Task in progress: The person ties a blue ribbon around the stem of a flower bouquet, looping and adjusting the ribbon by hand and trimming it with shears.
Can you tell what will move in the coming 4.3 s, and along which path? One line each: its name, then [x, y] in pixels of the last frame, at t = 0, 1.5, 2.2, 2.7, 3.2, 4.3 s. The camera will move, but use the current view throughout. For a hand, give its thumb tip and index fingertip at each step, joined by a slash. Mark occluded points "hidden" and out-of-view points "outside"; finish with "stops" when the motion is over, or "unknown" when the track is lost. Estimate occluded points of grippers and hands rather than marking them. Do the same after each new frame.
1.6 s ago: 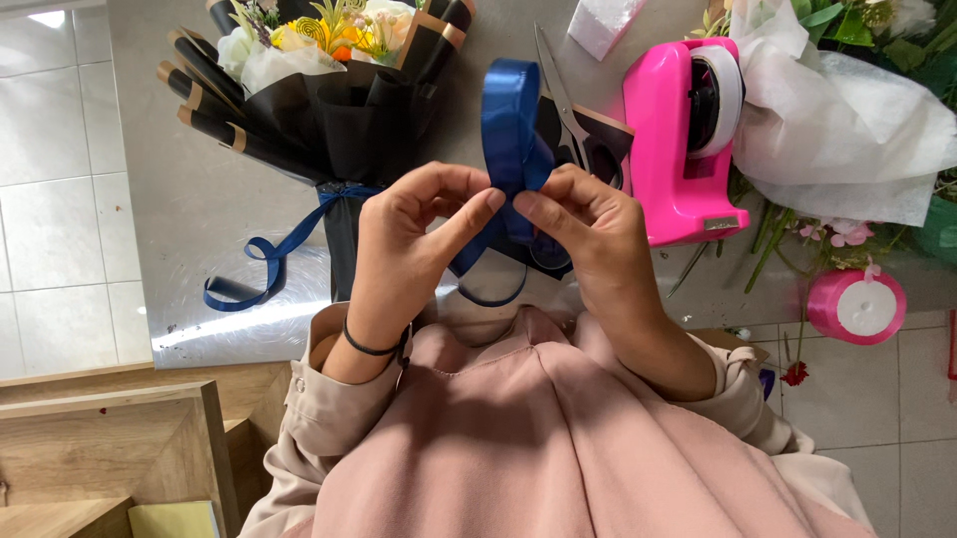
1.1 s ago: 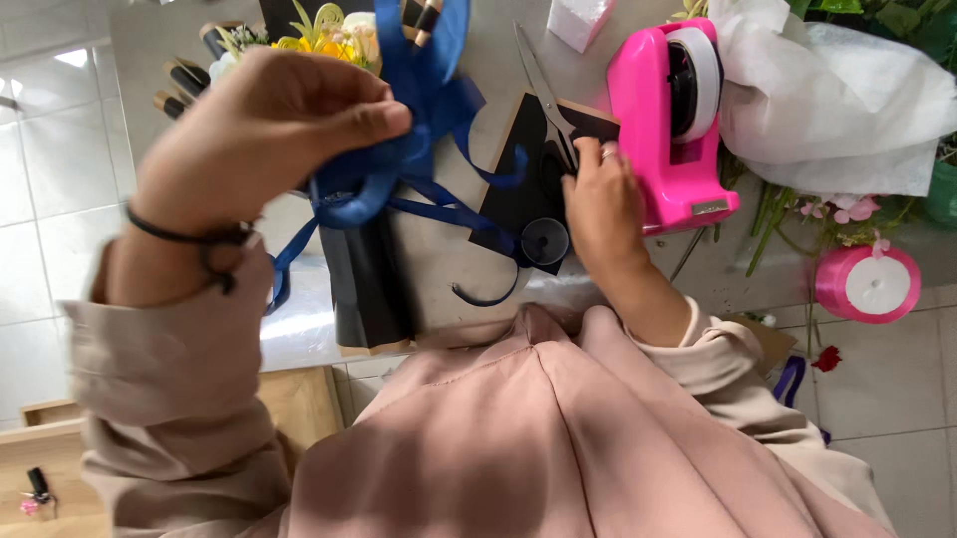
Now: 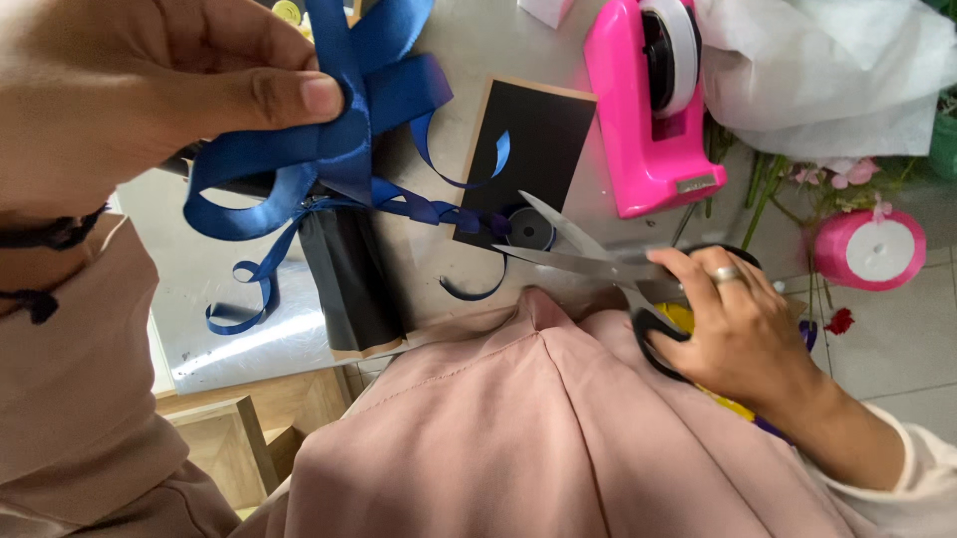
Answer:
blue satin ribbon bow: [341, 127] [540, 176] [554, 170] [514, 203] [513, 217] [524, 235]
black-handled scissors: [628, 275] hidden [532, 155] stops
left hand: [334, 106]/[328, 95] [512, 223]/[503, 214] [541, 224]/[519, 210] [488, 236]/[486, 227] [490, 253]/[490, 242] [501, 264]/[502, 263]
right hand: [651, 324]/[654, 255] [528, 229]/[542, 235] [556, 208]/[568, 213] [702, 141]/[721, 152] [672, 129]/[684, 135] [729, 133]/[727, 139]

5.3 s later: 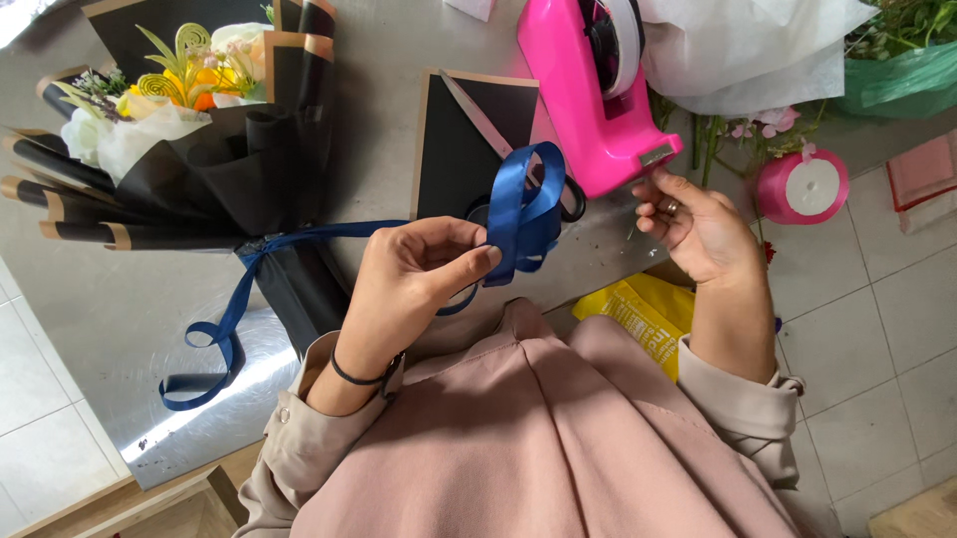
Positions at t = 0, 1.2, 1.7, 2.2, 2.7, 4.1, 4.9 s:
blue satin ribbon bow: [519, 217] [505, 185] [501, 179] [491, 187] [459, 188] [491, 256] [506, 236]
left hand: [495, 258]/[494, 251] [515, 229]/[503, 218] [510, 213]/[506, 229] [515, 212]/[515, 224] [502, 207]/[494, 206] [529, 248]/[512, 254] [491, 261]/[487, 264]
right hand: [657, 173]/[647, 185] [536, 217]/[559, 215] [547, 195]/[546, 185] [534, 202]/[542, 207] [512, 211]/[511, 213] [521, 239]/[517, 225] [681, 156]/[674, 177]

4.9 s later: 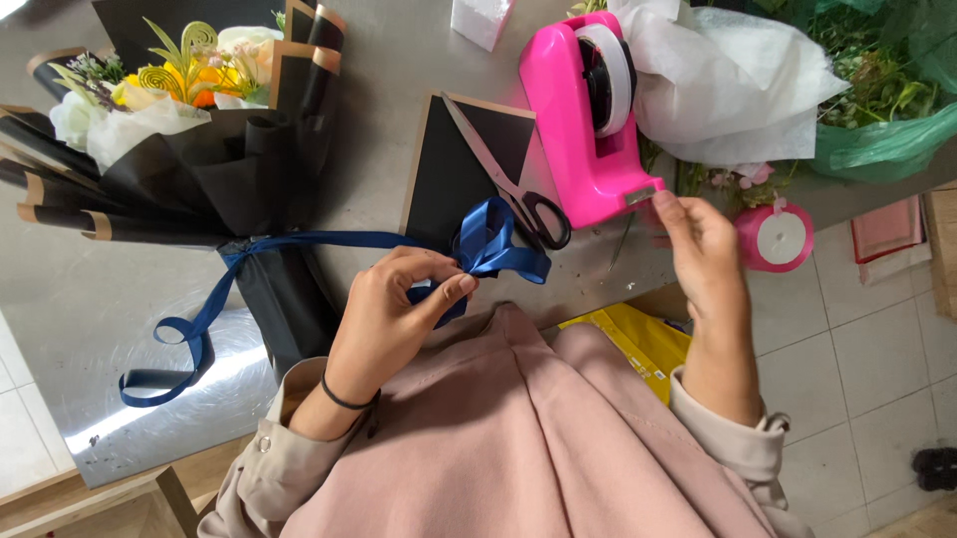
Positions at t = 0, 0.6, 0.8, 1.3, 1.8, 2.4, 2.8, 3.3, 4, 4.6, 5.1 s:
blue satin ribbon bow: [490, 254] [516, 241] [523, 235] [557, 246] [560, 238] [605, 265] [592, 341] [596, 261] [565, 322] [584, 235] [609, 208]
left hand: [474, 278]/[470, 280] [490, 258]/[491, 262] [505, 250]/[508, 257] [537, 278]/[536, 279] [537, 289]/[533, 281] [538, 290]/[544, 298] [553, 351]/[542, 359] [571, 318]/[540, 269] [557, 315]/[556, 335] [561, 276]/[552, 275] [589, 258]/[584, 250]
right hand: [664, 191]/[655, 211] [615, 238]/[617, 260] [617, 292]/[609, 293] [546, 274]/[551, 298] [549, 274]/[558, 275] [560, 291]/[573, 279] [571, 321]/[580, 330] [568, 268]/[572, 263] [555, 289]/[581, 291] [559, 265]/[561, 268] [579, 245]/[588, 248]

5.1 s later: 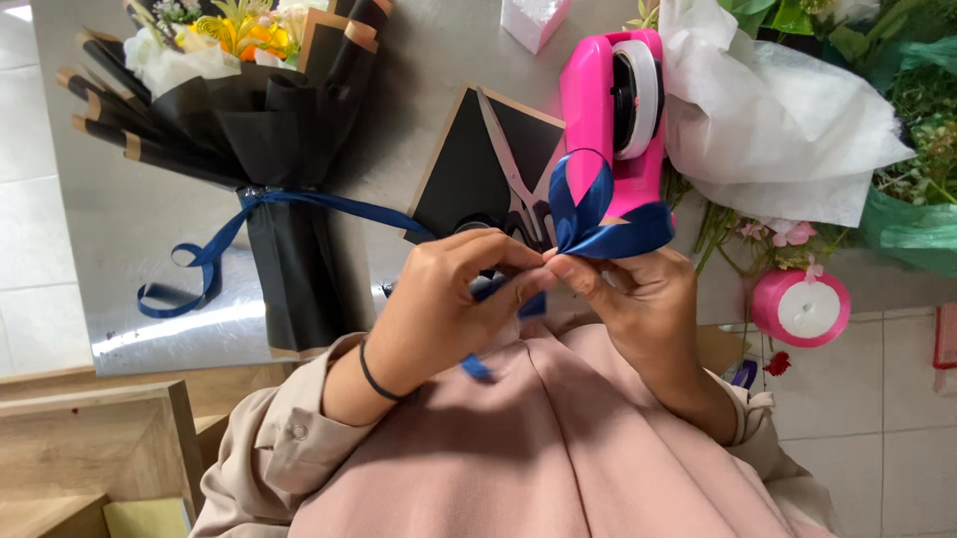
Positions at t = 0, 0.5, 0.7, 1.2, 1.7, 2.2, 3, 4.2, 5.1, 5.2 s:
blue satin ribbon bow: [586, 232] [614, 258] [602, 213] [558, 295] [628, 256] [490, 219] [360, 205] [241, 168] [433, 199] [436, 182]
left hand: [549, 277]/[547, 267] [585, 292]/[597, 307] [609, 308]/[598, 240] [612, 325]/[602, 326] [587, 279]/[601, 265] [317, 315]/[252, 289] [323, 220]/[331, 214] [168, 185]/[162, 160] [235, 251]/[209, 216] [230, 244]/[228, 233]
right hand: [553, 264]/[563, 269] [575, 286]/[603, 293] [582, 263]/[606, 255] [575, 299]/[585, 301] [598, 274]/[587, 263] [482, 261]/[540, 262] [436, 289]/[443, 89] [469, 284]/[485, 320] [427, 214]/[455, 244] [423, 199]/[435, 221]

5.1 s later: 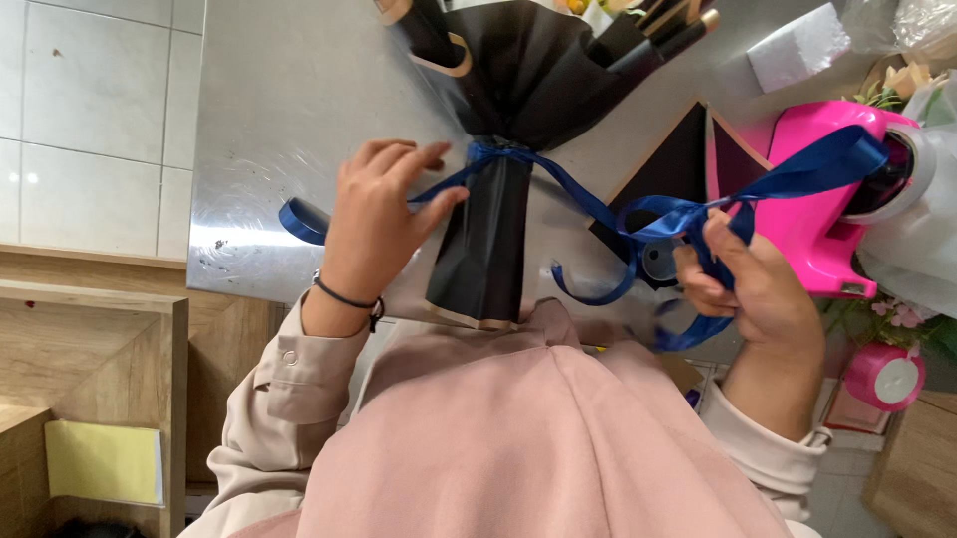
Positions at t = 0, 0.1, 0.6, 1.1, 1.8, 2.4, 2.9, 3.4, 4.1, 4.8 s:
blue satin ribbon bow: [718, 209] [710, 191] [589, 199] [589, 199] [589, 199] [619, 231] [484, 251] [469, 121] [501, 112] [501, 112]
long blue ribbon strip: [481, 157] [468, 153] [428, 133] [419, 113] [407, 83] [461, 123] [462, 115] [475, 144] [503, 118] [460, 113]
left hand: [464, 195]/[448, 147] [448, 183]/[447, 170] [420, 243]/[418, 245] [454, 176]/[418, 193] [375, 174]/[386, 113] [414, 221]/[430, 224] [417, 177]/[430, 181] [469, 196]/[477, 197] [498, 191]/[494, 176] [473, 165]/[468, 146]
right hand: [706, 222]/[706, 256] [683, 202]/[669, 223] [618, 193]/[715, 145] [466, 211]/[475, 216] [571, 184]/[607, 148] [676, 229]/[680, 225] [526, 251]/[545, 257] [509, 129]/[511, 126] [502, 198]/[516, 195] [568, 166]/[566, 165]

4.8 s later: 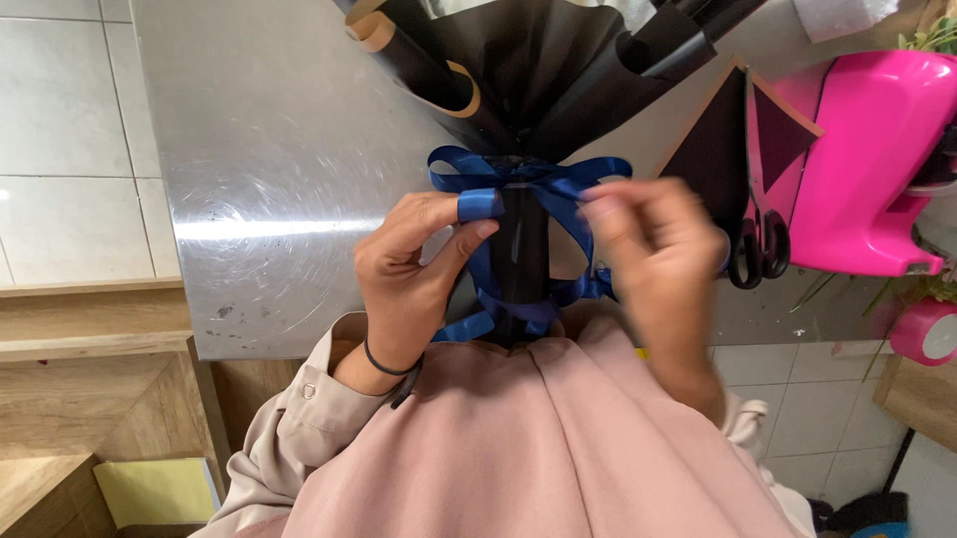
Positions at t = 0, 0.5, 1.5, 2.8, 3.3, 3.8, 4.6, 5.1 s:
blue satin ribbon bow: [523, 182] [523, 182] [523, 182] [523, 182] [523, 182] [474, 193] [534, 217] [534, 217]
long blue ribbon strip: [481, 203] [474, 185] [494, 171] [497, 185] [532, 167] [544, 194] [510, 172] [525, 183]
left hand: [492, 223]/[485, 207] [461, 211]/[464, 182] [460, 206]/[455, 174] [455, 224]/[456, 195] [442, 205]/[429, 171] [490, 280]/[531, 283] [482, 189]/[476, 164] [492, 198]/[478, 180]
right hand: [600, 201]/[595, 196] [625, 238]/[623, 242] [652, 181]/[655, 153] [476, 236]/[497, 223] [618, 218]/[618, 219] [528, 182]/[534, 187] [586, 200]/[590, 192] [625, 232]/[628, 225]

